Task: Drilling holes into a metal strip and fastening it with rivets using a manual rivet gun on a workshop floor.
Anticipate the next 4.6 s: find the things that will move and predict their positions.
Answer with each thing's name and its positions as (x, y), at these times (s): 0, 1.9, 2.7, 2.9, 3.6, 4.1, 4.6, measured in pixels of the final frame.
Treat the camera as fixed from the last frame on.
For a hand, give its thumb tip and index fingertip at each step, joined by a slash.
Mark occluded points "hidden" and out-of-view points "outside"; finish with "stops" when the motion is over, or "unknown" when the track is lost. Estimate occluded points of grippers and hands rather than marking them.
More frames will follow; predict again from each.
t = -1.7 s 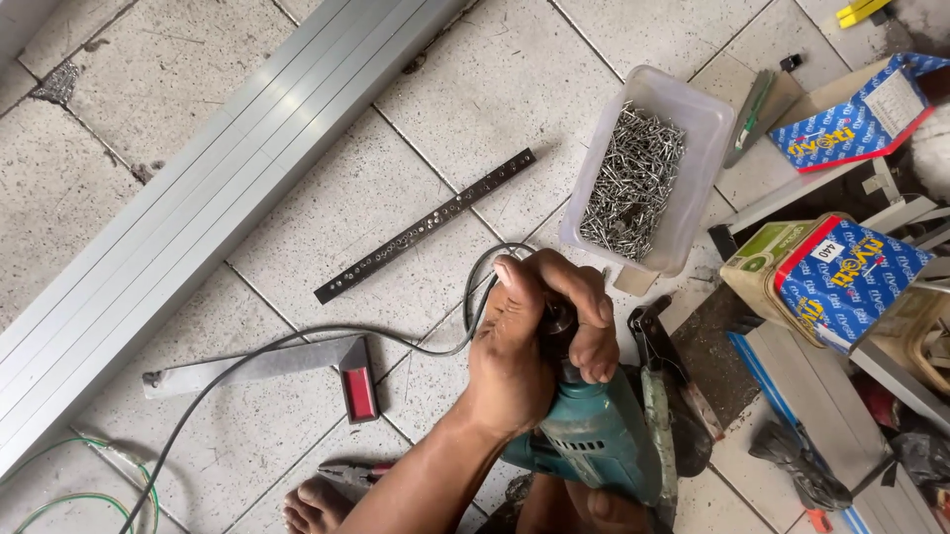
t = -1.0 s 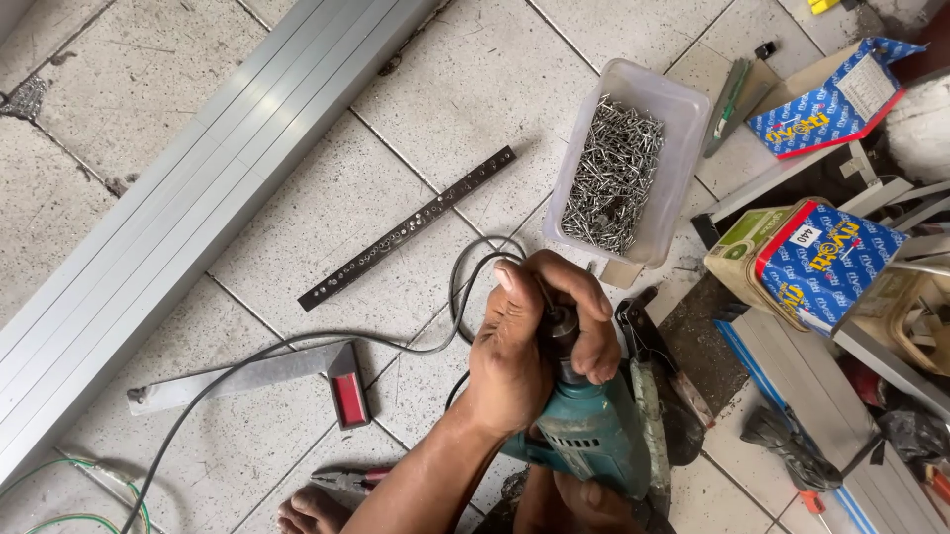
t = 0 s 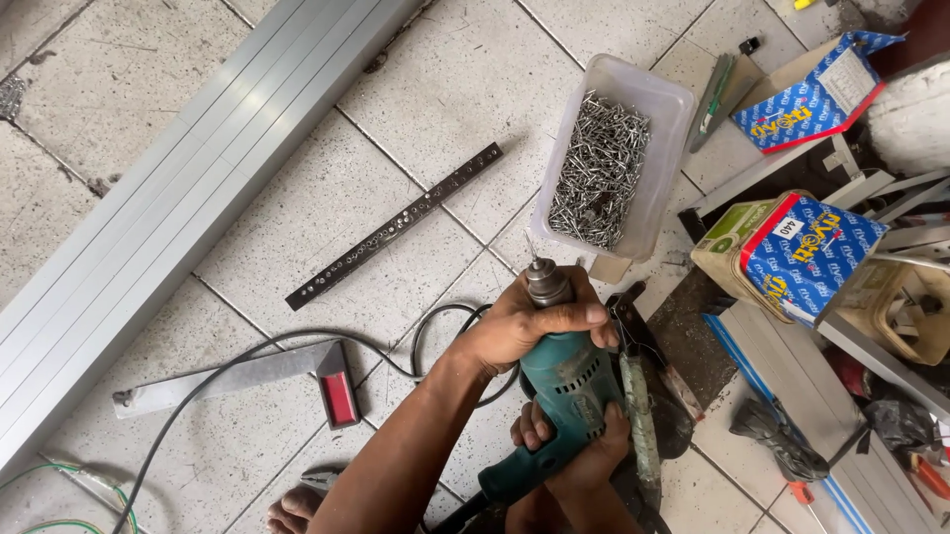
teal electric drill: (570, 380) (498, 328) (519, 289) stops
right hand: (615, 404)/(547, 376) (534, 350)/(497, 333) unknown

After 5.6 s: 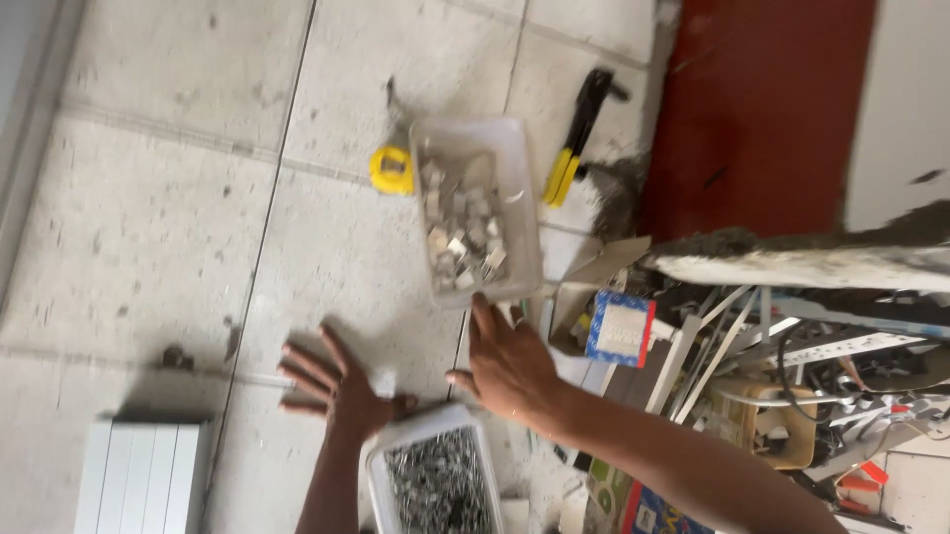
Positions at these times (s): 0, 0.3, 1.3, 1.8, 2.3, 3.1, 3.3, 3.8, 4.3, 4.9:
clear plastic tub of small metal brackets: (475, 212) (441, 191) stops
clear plastic tub of rivets: (435, 478) (435, 478) (464, 447) (442, 496) outside stops
left hand: (405, 392)/(319, 330) (379, 392)/(326, 334) (411, 362)/(348, 308) outside outside outside outside outside outside outside
right hand: (448, 367)/(481, 315) (439, 377)/(439, 312) (496, 365)/(471, 352) (465, 506)/(447, 496) unknown

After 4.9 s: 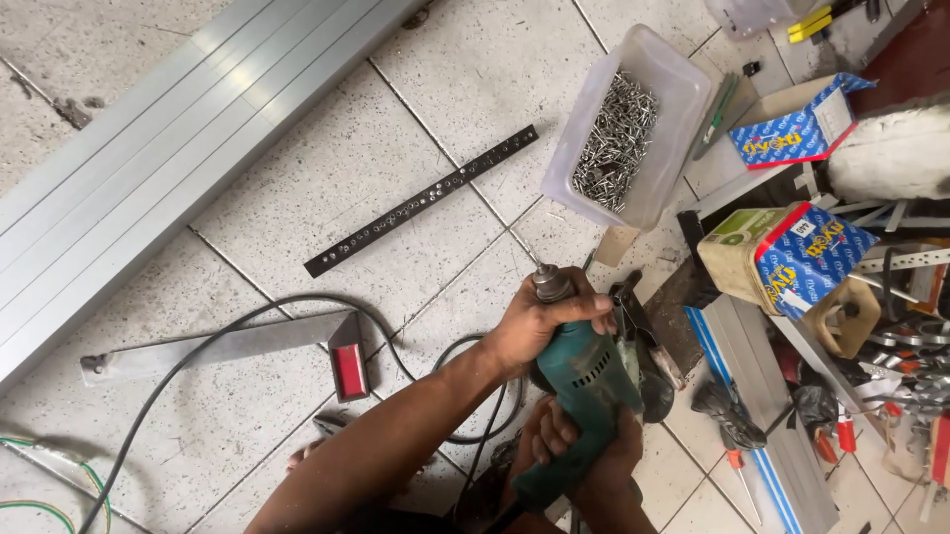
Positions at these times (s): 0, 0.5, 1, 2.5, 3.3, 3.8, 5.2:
teal electric drill: (583, 374) (577, 372) (596, 402) (497, 207) (458, 183) (445, 187) (534, 179)
left hand: (606, 309)/(594, 312) (595, 300)/(587, 306) (632, 351)/(625, 343) (400, 222)/(401, 216) stops
right hand: (627, 398)/(555, 389) (619, 398)/(552, 385) (647, 407)/(566, 400) (524, 254)/(524, 178) (508, 226)/(472, 144) (499, 221)/(456, 146) (569, 230)/(558, 173)

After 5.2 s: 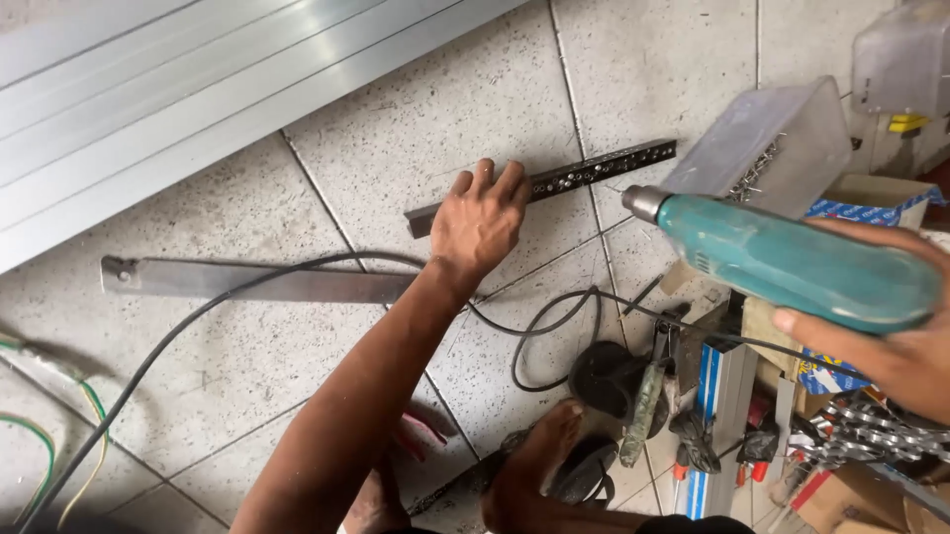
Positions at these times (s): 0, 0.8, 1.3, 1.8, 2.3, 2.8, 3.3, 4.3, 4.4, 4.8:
teal electric drill: (787, 261) (728, 244) stops
right hand: (791, 320)/(791, 256) (743, 306)/(763, 209) (743, 305)/(764, 212) (745, 305)/(762, 211) (744, 305)/(756, 209) stops

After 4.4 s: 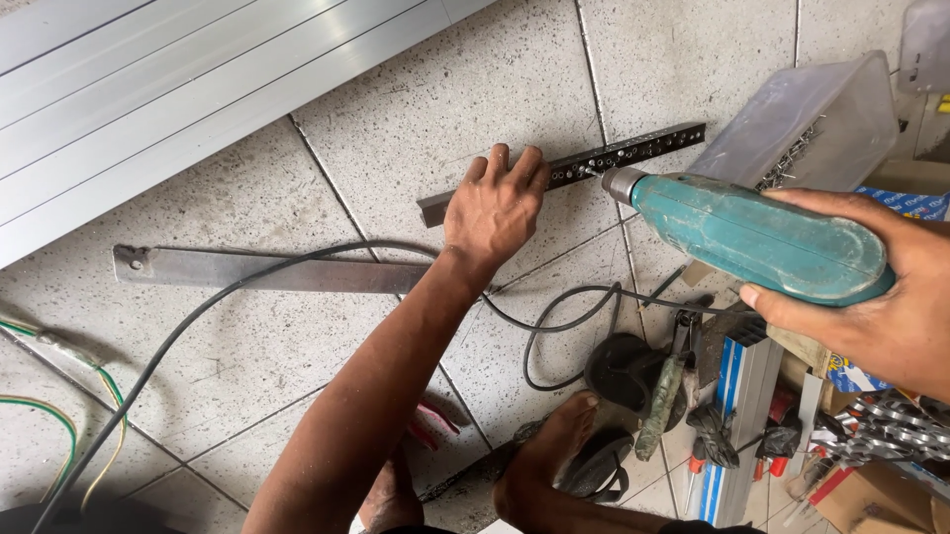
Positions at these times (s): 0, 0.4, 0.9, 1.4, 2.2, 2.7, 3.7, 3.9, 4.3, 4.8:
teal electric drill: (757, 237) (759, 238) (758, 235) (729, 250) (716, 251) (743, 239) (758, 342) (736, 287) (758, 268) (791, 238)
left hand: (530, 189)/(527, 181) (529, 191)/(531, 175) (528, 189)/(529, 174) (527, 188)/(528, 175) (525, 182)/(519, 177) (511, 185)/(498, 173) (528, 195)/(527, 179) (529, 195)/(530, 176) stops
right hand: (766, 302)/(781, 196) (768, 303)/(784, 197) (767, 301)/(782, 196) (755, 316)/(757, 215) (760, 310)/(715, 211) (776, 309)/(761, 192) (758, 413)/(774, 304) (735, 354)/(772, 256) (759, 339)/(784, 232) (783, 303)/(809, 204)

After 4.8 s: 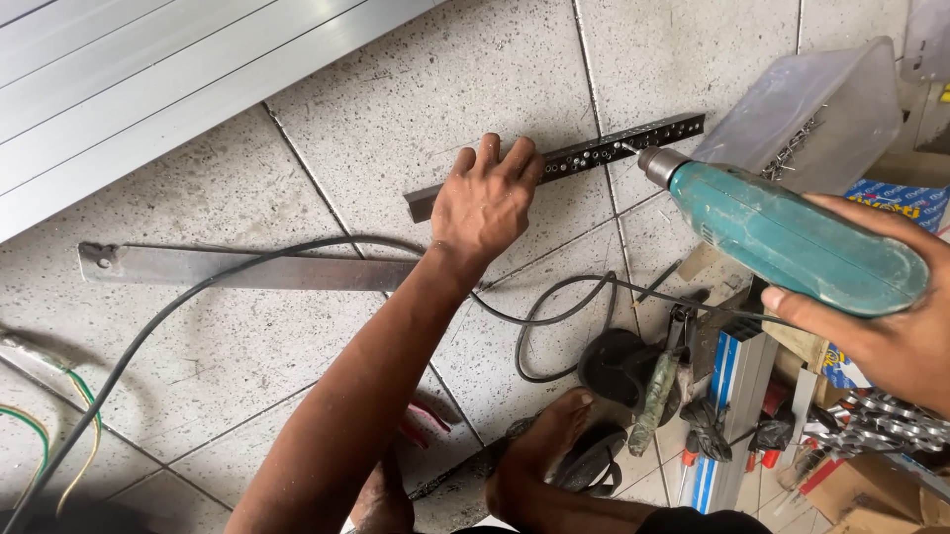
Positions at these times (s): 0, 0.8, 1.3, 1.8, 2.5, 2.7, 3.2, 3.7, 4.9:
teal electric drill: (791, 236) (792, 234) (793, 234) (796, 228) (783, 215) (771, 221) (801, 181) (746, 211) (761, 245)
left hand: (522, 189)/(527, 167) (524, 185)/(524, 171) (524, 184)/(523, 173) (525, 188)/(524, 172) (524, 187)/(518, 172) (524, 186)/(514, 174) (523, 191)/(521, 172) (477, 185)/(484, 182) (518, 192)/(519, 175)
right hand: (782, 303)/(810, 201) (783, 300)/(799, 197) (787, 299)/(801, 196) (790, 291)/(811, 185) (787, 284)/(801, 177) (781, 292)/(796, 177) (802, 247)/(817, 136) (774, 275)/(781, 174) (765, 310)/(788, 203)

